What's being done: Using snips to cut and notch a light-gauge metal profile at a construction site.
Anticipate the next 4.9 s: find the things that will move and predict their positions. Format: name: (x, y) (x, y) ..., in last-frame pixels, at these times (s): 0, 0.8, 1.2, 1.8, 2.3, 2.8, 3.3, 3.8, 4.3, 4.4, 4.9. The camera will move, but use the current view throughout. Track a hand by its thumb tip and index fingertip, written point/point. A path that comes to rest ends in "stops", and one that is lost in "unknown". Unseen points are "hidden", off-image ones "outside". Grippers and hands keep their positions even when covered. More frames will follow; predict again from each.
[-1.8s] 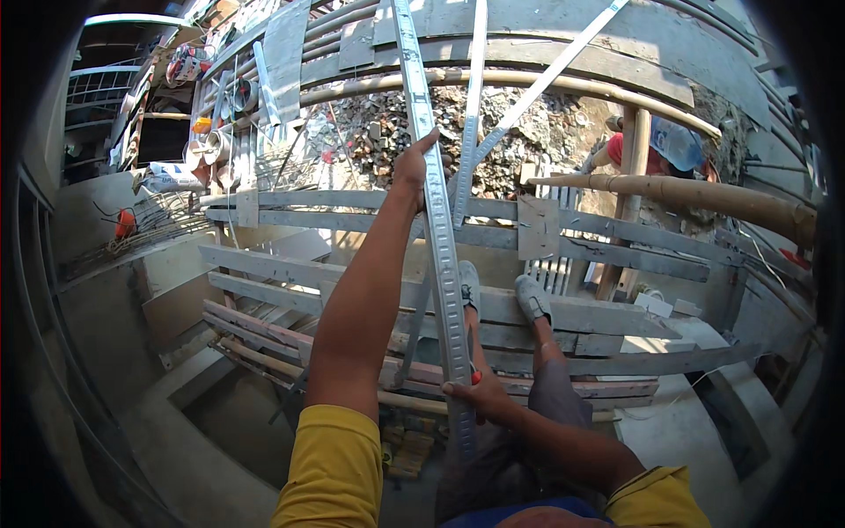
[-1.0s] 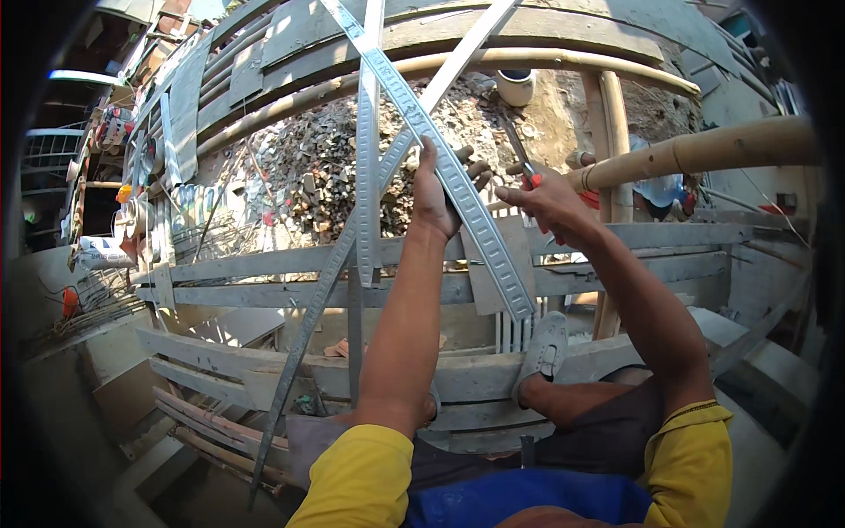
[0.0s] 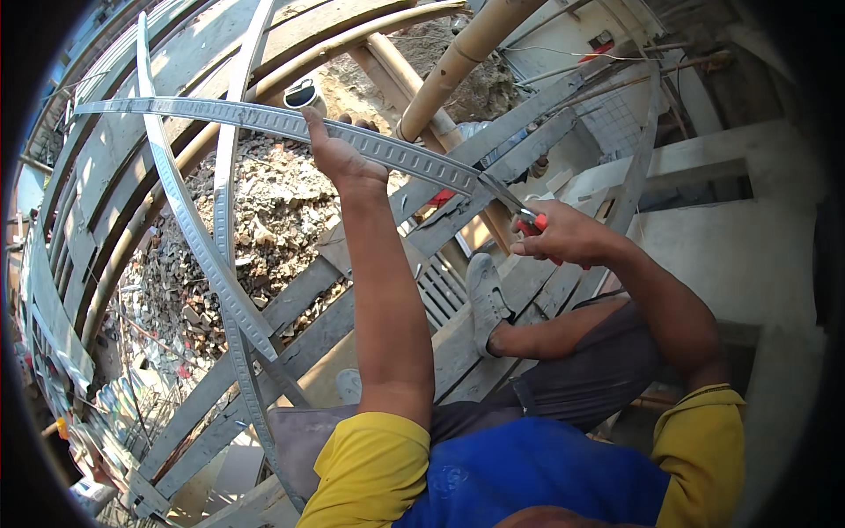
ribbed silver metal profile: (275, 121) (272, 125) (276, 129) (276, 136) (275, 136) (276, 137) (276, 140) stops
red-handled tin snips: (524, 215) (510, 214) (505, 213) (498, 215) (496, 216) (496, 215) (494, 216) (495, 217) (489, 219) stops
left hand: (301, 109)/(328, 117) (282, 109)/(318, 114) (293, 110)/(323, 124) (296, 115)/(322, 125) (297, 117)/(324, 125) (299, 120)/(325, 131) (300, 121)/(323, 129) (298, 124)/(321, 130) (310, 127)/(327, 137) (314, 127)/(328, 137) (316, 134)/(327, 144)
right hand: (516, 252)/(524, 236) (494, 248)/(506, 232) (488, 238)/(503, 234) (484, 236)/(499, 233) (482, 240)/(496, 233) (481, 236)/(495, 231) (481, 239)/(494, 230) (483, 238)/(496, 229) (479, 238)/(495, 236) (478, 239)/(492, 237) (476, 244)/(492, 245)

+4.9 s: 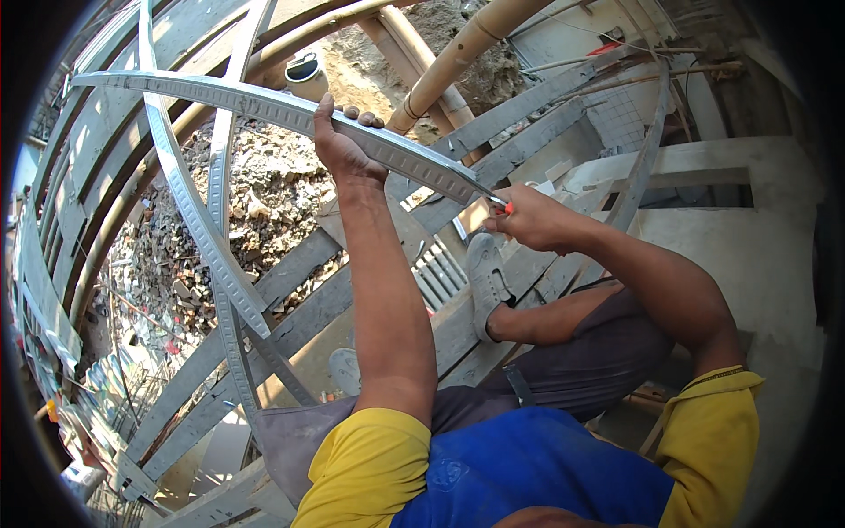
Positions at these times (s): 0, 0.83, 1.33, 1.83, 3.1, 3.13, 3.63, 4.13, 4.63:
ribbed silver metal profile: (280, 107) (275, 109) (264, 114) (260, 120) (250, 133) (249, 134) (245, 140) stops
red-handled tin snips: (499, 202) (493, 205) (505, 221) (480, 215) (461, 217) (460, 217) (448, 223) (434, 233) (429, 230)
left hand: (325, 96)/(336, 108) (331, 102)/(337, 113) (314, 112)/(327, 113) (306, 122)/(321, 116) (294, 137)/(306, 120) (294, 138)/(306, 121) (290, 141)/(300, 126) (286, 150)/(295, 143) (288, 147)/(298, 146)
right hand: (487, 223)/(503, 225) (481, 226)/(496, 228) (498, 249)/(505, 240) (484, 243)/(486, 225) (468, 244)/(481, 230) (467, 245)/(480, 230) (449, 254)/(462, 235) (442, 264)/(462, 251) (432, 257)/(446, 251)

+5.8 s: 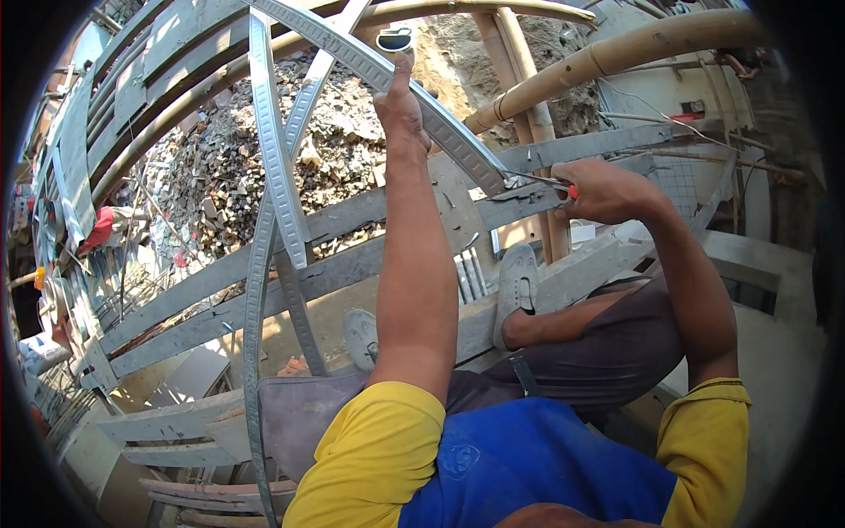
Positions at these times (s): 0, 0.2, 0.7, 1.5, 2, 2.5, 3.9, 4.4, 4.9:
red-handled tin snips: (558, 186) (564, 160) (553, 147) (540, 152) (539, 184) (559, 204) (513, 211) stops
left hand: (402, 54)/(413, 72) (394, 63)/(408, 83) (373, 38)/(397, 58) (377, 43)/(397, 62) (378, 41)/(398, 57) (393, 56)/(401, 61) (401, 76)/(397, 83) stops
right hand: (566, 210)/(572, 190) (583, 173)/(577, 157) (573, 144)/(561, 126) (560, 152)/(541, 132) (537, 220)/(548, 214) (559, 232)/(567, 218) (506, 240)/(527, 244) (511, 242)/(530, 241) (498, 238)/(511, 236)

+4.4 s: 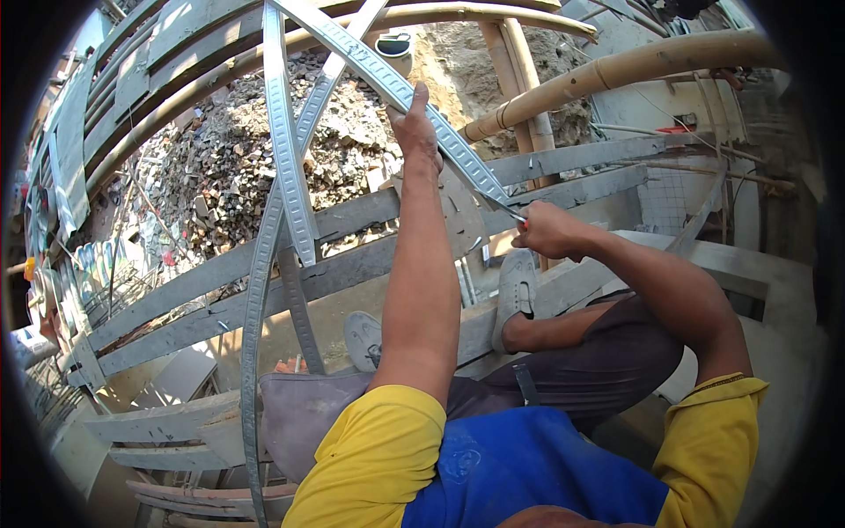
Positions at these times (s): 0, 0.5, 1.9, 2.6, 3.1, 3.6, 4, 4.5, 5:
ribbed silver metal profile: (388, 82) (388, 79) (396, 76) (394, 80) (394, 78) (398, 64) (425, 55) (429, 55) (423, 60)
red-handled tin snips: (519, 219) (516, 218) (529, 206) (524, 210) (528, 206) (557, 206) (568, 196) stops
left hand: (423, 84)/(406, 89) (421, 83)/(407, 87) (439, 79)/(408, 83) (442, 87)/(406, 91) (444, 88)/(392, 104) (435, 73)/(418, 77) (471, 64)/(437, 66) (480, 68)/(444, 74) (482, 87)/(444, 84)
right hand: (517, 246)/(535, 245) (506, 242)/(518, 240) (524, 234)/(545, 229) (526, 233)/(540, 234) (531, 222)/(543, 224) (547, 231)/(559, 223) (553, 213)/(568, 212) (559, 217)/(571, 224) (552, 217)/(566, 222)

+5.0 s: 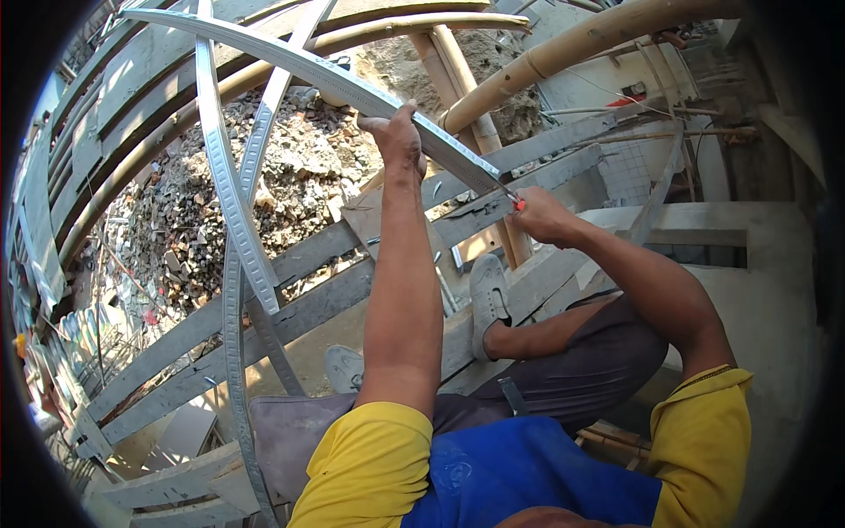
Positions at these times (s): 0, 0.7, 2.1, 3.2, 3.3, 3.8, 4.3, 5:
red-handled tin snips: (514, 199) (504, 203) (517, 189) (515, 176) (507, 178) (516, 171) stops
left hand: (413, 103)/(376, 107) (408, 109)/(373, 109) (398, 108)/(355, 114) (378, 90)/(359, 114) (380, 95)/(357, 119) (380, 93)/(359, 119) (397, 84)/(360, 113) (404, 84)/(363, 117)
right hand: (505, 220)/(520, 222) (499, 225)/(516, 227) (516, 223)/(528, 214) (519, 195)/(533, 183) (510, 189)/(524, 177) (539, 171)/(534, 158) (533, 168)/(528, 159) (533, 175)/(533, 166)

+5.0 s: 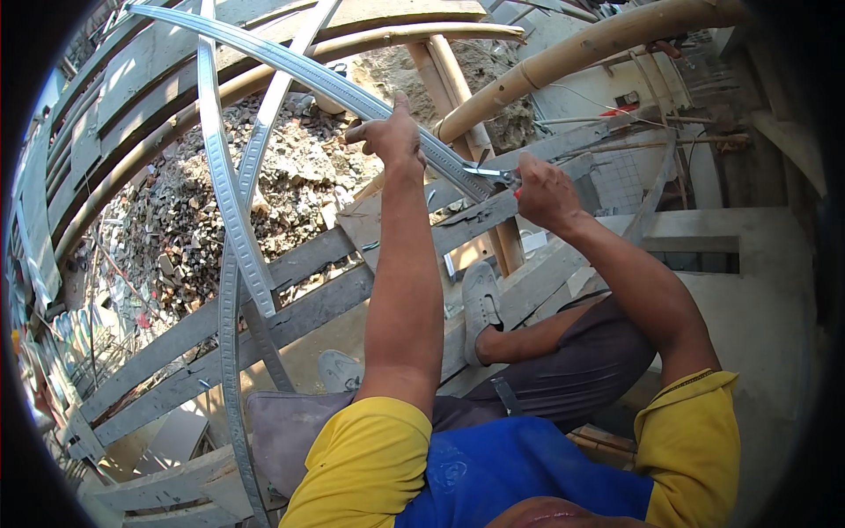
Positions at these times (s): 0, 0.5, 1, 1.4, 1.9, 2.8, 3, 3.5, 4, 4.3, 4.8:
ribbed silver metal profile: (343, 91) (329, 89) (325, 92) (321, 95) (338, 95) (236, 150) (245, 152) (250, 146) (284, 127) (327, 115) (372, 92)
red-handled tin snips: (507, 177) (521, 183) (525, 211) (507, 213) (508, 210) (425, 201) (409, 187) (414, 176) (447, 136) (518, 153) (582, 206)
left hand: (401, 93)/(360, 125) (366, 101)/(373, 111) (353, 100)/(381, 105) (339, 116)/(376, 109) (358, 105)/(384, 111) (326, 178)/(288, 211) (332, 180)/(283, 203) (343, 176)/(293, 206) (373, 156)/(333, 179) (402, 132)/(379, 151) (428, 85)/(429, 103)
right hand: (525, 183)/(525, 174) (520, 203)/(526, 190) (527, 239)/(534, 232) (506, 239)/(513, 236) (501, 231)/(511, 232) (448, 208)/(437, 205) (432, 192)/(422, 188) (434, 179)/(427, 173) (442, 151)/(449, 145) (503, 161)/(516, 167) (586, 236)/(586, 233)

